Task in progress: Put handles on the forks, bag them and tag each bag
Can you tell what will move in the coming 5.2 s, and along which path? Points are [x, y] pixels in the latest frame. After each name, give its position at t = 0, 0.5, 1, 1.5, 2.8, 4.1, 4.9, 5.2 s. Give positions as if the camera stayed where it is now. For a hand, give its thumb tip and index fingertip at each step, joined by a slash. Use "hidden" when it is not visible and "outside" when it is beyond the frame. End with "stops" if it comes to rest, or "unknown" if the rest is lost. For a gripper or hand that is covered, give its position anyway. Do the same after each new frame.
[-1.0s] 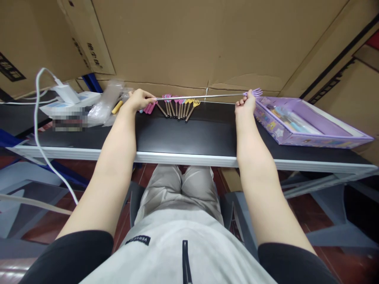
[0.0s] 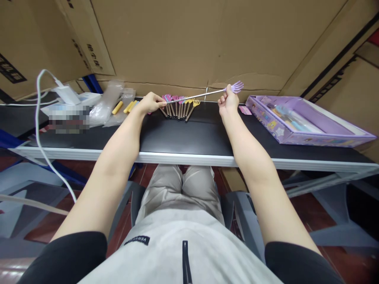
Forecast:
purple telescopic fork with handle: [195, 96] [192, 100] [190, 101] [190, 102] [191, 101] [182, 104] [213, 109] [214, 109]
left hand: [167, 106]/[164, 107] [183, 106]/[180, 109] [187, 106]/[183, 111] [185, 106]/[182, 110] [188, 105]/[186, 110] [190, 103]/[182, 109] [184, 111]/[184, 115] [184, 112]/[185, 116]
right hand: [229, 70]/[226, 90] [197, 83]/[205, 96] [192, 84]/[200, 98] [192, 86]/[200, 99] [193, 83]/[201, 97] [182, 116]/[182, 110] [211, 115]/[211, 109] [213, 115]/[213, 109]

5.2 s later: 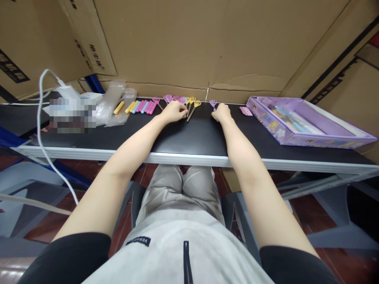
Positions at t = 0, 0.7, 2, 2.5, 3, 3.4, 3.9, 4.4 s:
clear plastic bag: hidden hidden hidden hidden [115, 90] [118, 72] [164, 51] [200, 85]
left hand: [185, 112]/[186, 117] [185, 112]/[186, 117] [132, 98]/[103, 95] unknown
right hand: [214, 116]/[214, 110] [218, 113]/[219, 110] [214, 110]/[215, 107] [214, 110]/[214, 107] [213, 110]/[213, 107] [213, 109]/[213, 107] [202, 103]/[198, 102] [190, 87]/[184, 96]

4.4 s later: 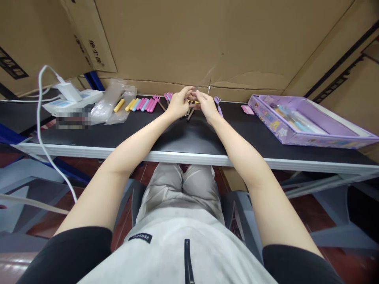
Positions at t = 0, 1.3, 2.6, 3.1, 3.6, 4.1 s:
clear plastic bag: [202, 83] [185, 109] [181, 109] [177, 109] stops
left hand: [188, 103]/[196, 89] [185, 110]/[192, 107] [183, 114]/[188, 109] [186, 115]/[188, 112] [180, 115]/[184, 107] [172, 111]/[176, 107]
right hand: [191, 85]/[185, 94] [191, 108]/[193, 104] [189, 112]/[199, 111] [190, 115]/[199, 111] [191, 111]/[200, 109] [196, 112]/[201, 109]

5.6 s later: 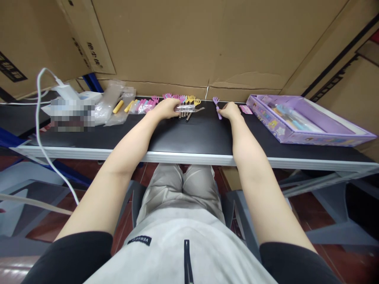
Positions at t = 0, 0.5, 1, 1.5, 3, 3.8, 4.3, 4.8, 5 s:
purple telescopic fork with handle: [218, 109] [218, 109] [218, 108] [217, 108] [206, 105] [202, 107] [198, 107] [194, 107] [193, 107]
left hand: [177, 113]/[178, 112] [177, 113]/[178, 112] [176, 114]/[178, 111] [174, 113]/[176, 111] [167, 109]/[170, 107] [172, 112]/[171, 109] [174, 113]/[174, 110] stops

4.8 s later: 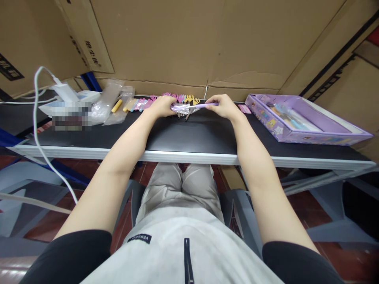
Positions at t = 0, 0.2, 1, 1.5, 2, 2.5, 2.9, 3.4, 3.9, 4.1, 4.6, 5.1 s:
purple telescopic fork with handle: [193, 106] [192, 106] [187, 108] [184, 108] [183, 109] [181, 107] [180, 107] [178, 107] [176, 107] [175, 107] [172, 108] [172, 109]
right hand: [199, 107]/[202, 106] [199, 107]/[202, 106] [196, 109]/[195, 107] [193, 110]/[194, 108] [198, 112]/[198, 110] [201, 110]/[200, 107] [199, 110]/[198, 107] [198, 111]/[197, 108] [195, 111]/[195, 108] [194, 111]/[195, 109] [190, 114]/[193, 111] [187, 115]/[195, 113]

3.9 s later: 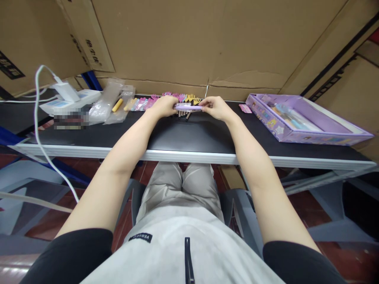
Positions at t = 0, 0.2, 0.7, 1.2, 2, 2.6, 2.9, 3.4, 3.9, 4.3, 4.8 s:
purple telescopic fork with handle: [176, 106] [176, 106] [173, 107] [173, 108] [173, 110] [172, 110] [173, 110] [174, 104] [184, 106] [189, 103] [203, 103]
clear plastic bag: [171, 106] [171, 106] [171, 107] [171, 108] [171, 110] [171, 110] [172, 110] [174, 104] [185, 107] [190, 105] [201, 108]
left hand: [174, 110]/[176, 109] [175, 111]/[178, 110] [177, 112]/[180, 111] [179, 113]/[182, 111] [180, 113]/[183, 112] [182, 113]/[184, 112] [182, 113]/[184, 112] [183, 110]/[186, 108] [185, 109]/[188, 111] [187, 105]/[191, 102] [197, 112]/[204, 110]
right hand: [196, 111]/[196, 108] [194, 111]/[195, 108] [191, 114]/[193, 110] [188, 115]/[195, 113] [188, 116]/[198, 114] [189, 115]/[194, 108] [189, 115]/[195, 113] [189, 118]/[196, 116] [186, 119]/[195, 118] [194, 117]/[195, 115] [204, 88]/[209, 97]

